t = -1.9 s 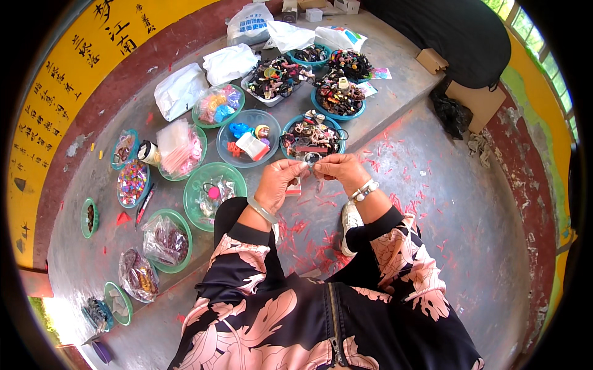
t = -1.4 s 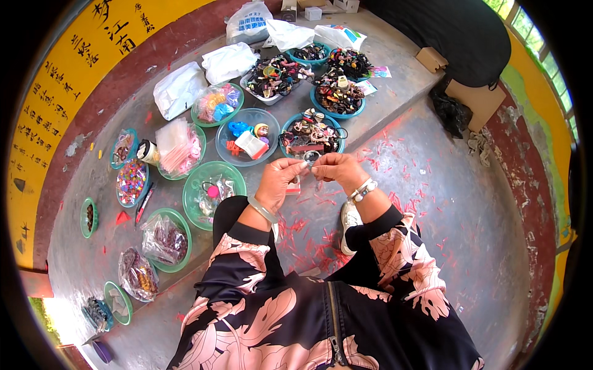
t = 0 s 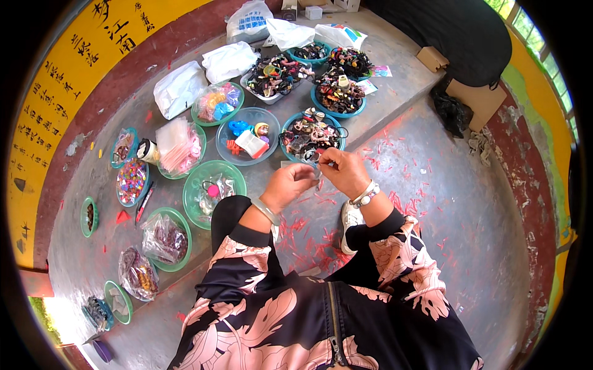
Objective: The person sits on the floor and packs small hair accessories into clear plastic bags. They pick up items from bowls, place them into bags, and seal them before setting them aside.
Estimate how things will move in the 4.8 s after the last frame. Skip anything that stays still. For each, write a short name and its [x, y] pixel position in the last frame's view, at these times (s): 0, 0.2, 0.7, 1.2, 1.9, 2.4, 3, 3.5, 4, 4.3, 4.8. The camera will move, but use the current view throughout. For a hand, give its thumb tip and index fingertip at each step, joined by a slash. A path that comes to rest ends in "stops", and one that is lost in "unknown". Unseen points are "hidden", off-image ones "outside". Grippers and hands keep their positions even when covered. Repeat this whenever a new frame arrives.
small clear plastic bag: [315, 169] [313, 170] [314, 177] [312, 180] [307, 169] [289, 168] [272, 142] [271, 141] [274, 140] [280, 141] [286, 143]
thin hair tie with charm: hidden hidden hidden hidden hidden hidden hidden [310, 157] [327, 140] [324, 128] [298, 153]
left hand: [314, 177]/[314, 176] [313, 181]/[315, 181] [315, 189]/[319, 181] [312, 188]/[313, 174] [303, 173]/[307, 165] [289, 164]/[293, 168] [265, 141]/[270, 143] [266, 141]/[271, 143] [268, 140]/[274, 142] [272, 140]/[279, 143] [274, 142]/[285, 144]
right hand: [322, 167]/[324, 163] [318, 175]/[320, 172] [317, 182]/[318, 182] [318, 181]/[321, 182] [316, 178]/[313, 171] [304, 184]/[294, 159] [331, 139]/[326, 134] [318, 162]/[318, 164] [329, 134]/[327, 136] [330, 122]/[324, 123] [303, 158]/[298, 156]

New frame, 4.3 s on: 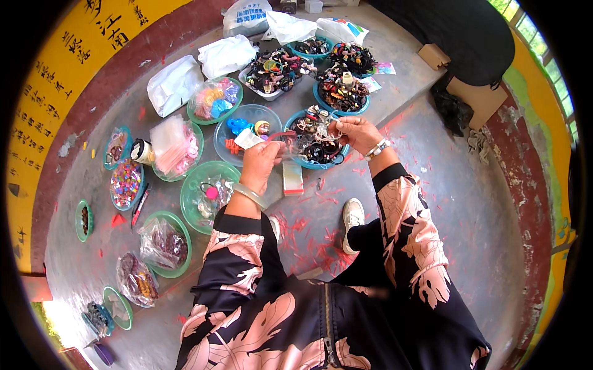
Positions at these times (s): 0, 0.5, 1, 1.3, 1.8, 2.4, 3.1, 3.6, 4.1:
small clear plastic bag: [285, 143] [293, 146] [300, 144] [301, 150] [308, 157] [311, 161] [314, 164] [320, 160] [315, 159]
thin hair tie with charm: [332, 129] [306, 157] [309, 154] [312, 160] [315, 159] [316, 164] [316, 168] [322, 161] [318, 157]
left hand: [277, 143]/[285, 145] [279, 144]/[290, 146] [288, 145]/[295, 147] [289, 146]/[294, 149] [303, 161]/[299, 162] [304, 161]/[307, 165] [308, 159]/[314, 167] [316, 165]/[323, 161] [316, 167]/[315, 162]
right hand: [339, 124]/[332, 125] [311, 163]/[306, 161] [305, 165]/[309, 155] [319, 162]/[315, 157] [325, 153]/[319, 150] [326, 161]/[323, 157] [321, 164]/[319, 158] [328, 151]/[328, 147] [327, 161]/[322, 143]

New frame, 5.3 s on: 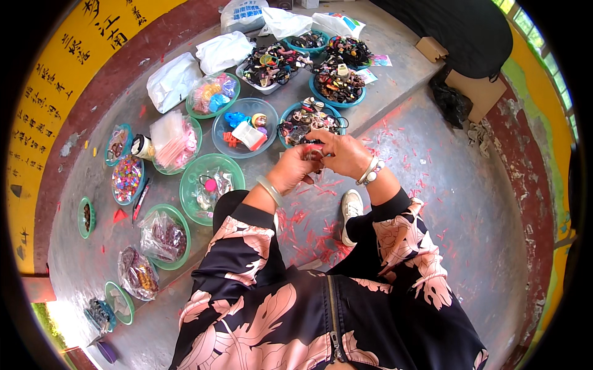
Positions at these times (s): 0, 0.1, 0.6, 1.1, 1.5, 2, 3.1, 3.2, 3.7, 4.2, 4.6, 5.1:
small clear plastic bag: [314, 156] [315, 157] [315, 158] [315, 161] [314, 164] [312, 165] [314, 138] [313, 137] [311, 135] [311, 137] [298, 134] [296, 132]
thin hair tie with charm: [315, 162] [315, 162] [317, 166] [316, 167] [315, 170] [313, 171] [317, 148] [317, 147] [316, 147] [319, 149] [305, 140] [303, 142]
left hand: [323, 164]/[325, 151] [325, 164]/[327, 150] [323, 157]/[324, 148] [319, 152]/[324, 148] [309, 145]/[320, 148] [308, 144]/[320, 146] [310, 143]/[312, 136] [310, 147]/[311, 141] [308, 144]/[311, 141] [312, 148]/[314, 144] [299, 139]/[299, 137] [291, 133]/[294, 130]
right hand: [322, 157]/[312, 138] [322, 158]/[313, 140] [325, 145]/[320, 137] [325, 145]/[320, 141] [326, 150]/[318, 147] [320, 163]/[314, 154] [322, 139]/[319, 138] [322, 137]/[320, 137] [324, 132]/[321, 133] [323, 133]/[321, 133] [317, 143]/[318, 145] [316, 146]/[316, 147]

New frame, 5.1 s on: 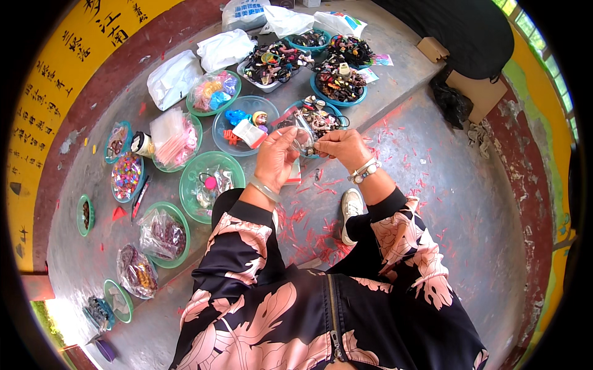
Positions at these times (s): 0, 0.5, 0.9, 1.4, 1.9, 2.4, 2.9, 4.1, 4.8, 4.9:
small clear plastic bag: [296, 130] [294, 133] [298, 134] [318, 150] [316, 147] [316, 154] [315, 159] [314, 165] stops
thin hair tie with charm: [304, 141] [302, 140] [304, 141] [319, 160] [318, 156] hidden hidden hidden hidden hidden
left hand: [292, 131]/[295, 128] [288, 130]/[296, 126] [293, 133]/[302, 130] [306, 137]/[322, 137] [306, 136]/[319, 137] [315, 147]/[323, 142] [311, 154]/[317, 148] [313, 160]/[317, 156] [313, 153]/[317, 149] [313, 153]/[317, 148]
right hand: [317, 144]/[317, 145] [319, 145]/[318, 147] [324, 143]/[324, 140] [328, 131]/[325, 132] [339, 123]/[338, 122] [322, 142]/[320, 140] [321, 151]/[320, 149] [319, 155]/[322, 156] [320, 148]/[320, 149] [320, 148]/[321, 148]

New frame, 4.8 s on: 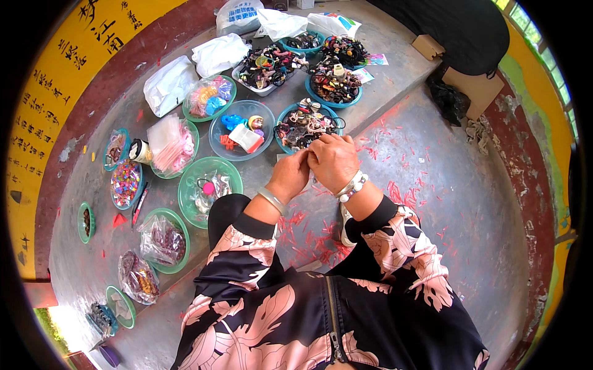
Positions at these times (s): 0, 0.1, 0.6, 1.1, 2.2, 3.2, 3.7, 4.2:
small clear plastic bag: [309, 166] [308, 167] [313, 155] [305, 153] [276, 144] [315, 159] [318, 162] [319, 165]
thin hair tie with charm: hidden hidden hidden [308, 156] [279, 147] [316, 166] [318, 168] [320, 169]
left hand: [309, 156]/[312, 152] [309, 156]/[313, 152] [310, 152]/[315, 148] [297, 143]/[309, 144] [265, 135]/[276, 132] [296, 143]/[310, 142] [305, 150]/[311, 147] [300, 150]/[311, 145]
right hand: [315, 151]/[316, 152] [315, 151]/[316, 151] [321, 145]/[318, 144] [351, 124]/[349, 124] [411, 130]/[410, 119] [321, 146]/[320, 146] [325, 147]/[321, 141] [329, 146]/[322, 143]

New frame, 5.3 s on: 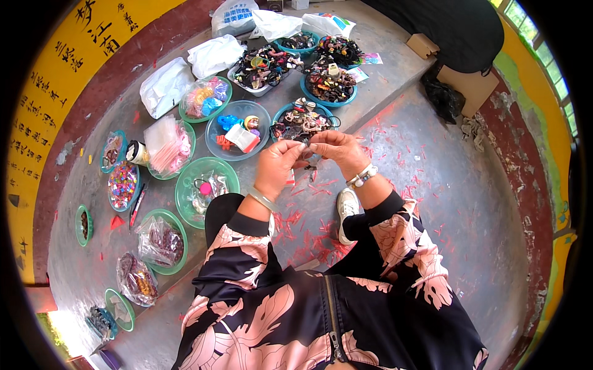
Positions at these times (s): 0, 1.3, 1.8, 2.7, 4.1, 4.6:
small clear plastic bag: [309, 157] [317, 164] [316, 164] [313, 168] [226, 161] [192, 214]
thin hair tie with charm: [309, 162] [318, 167] [318, 167] [313, 170] [231, 164] [195, 216]
left hand: [300, 146]/[304, 147] [309, 163]/[311, 155] [305, 157]/[308, 157] [309, 160]/[310, 159] [206, 161]/[212, 159] [179, 216]/[180, 214]
right hand: [313, 144]/[311, 140] [318, 156]/[317, 153] [322, 151]/[322, 150] [318, 161]/[319, 156] [334, 134]/[332, 136] [320, 146]/[321, 148]

